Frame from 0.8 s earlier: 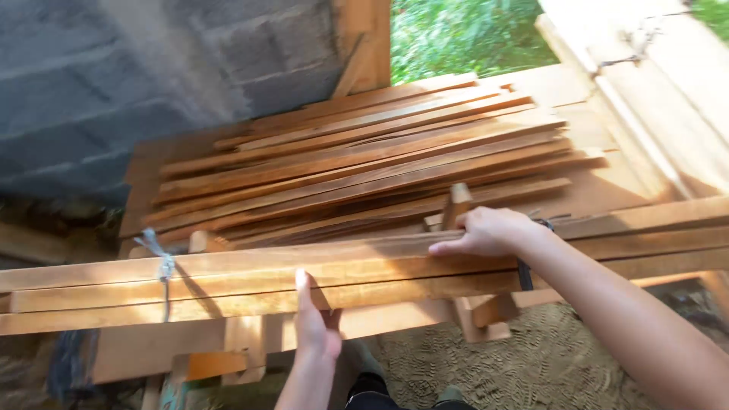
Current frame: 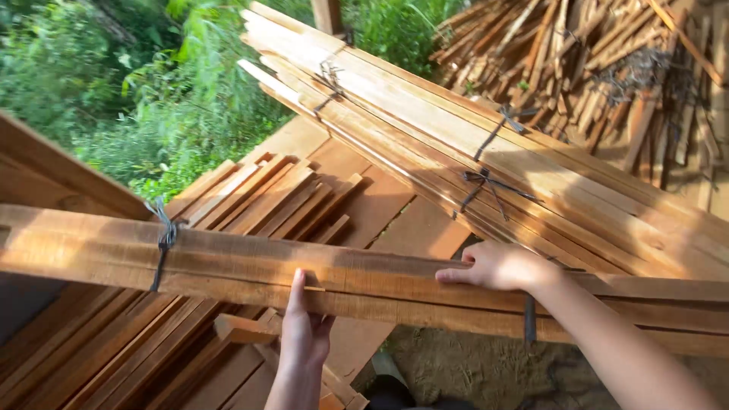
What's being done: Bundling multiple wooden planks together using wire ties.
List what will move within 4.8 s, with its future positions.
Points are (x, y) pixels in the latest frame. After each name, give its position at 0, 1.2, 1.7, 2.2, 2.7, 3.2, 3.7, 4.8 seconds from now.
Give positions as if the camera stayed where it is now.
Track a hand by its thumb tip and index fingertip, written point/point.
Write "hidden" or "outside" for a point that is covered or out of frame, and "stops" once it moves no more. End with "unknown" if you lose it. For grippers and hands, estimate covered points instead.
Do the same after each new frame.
tied bundle of long wooden planks: (382, 287) (394, 158) (381, 153) (383, 160) (384, 157) (386, 145) (386, 146) (385, 132)
left hand: (296, 277)/(312, 277) (359, 135)/(363, 158) (359, 142)/(362, 158) (357, 145)/(369, 159) (360, 139)/(366, 153) (362, 135)/(373, 145) (362, 134)/(369, 148) (359, 120)/(356, 126)
right hand: (438, 277)/(473, 283) (445, 189)/(472, 192) (431, 185)/(446, 171) (408, 220)/(435, 167) (408, 212)/(431, 161) (411, 198)/(432, 149) (412, 189)/(427, 144) (403, 177)/(413, 142)

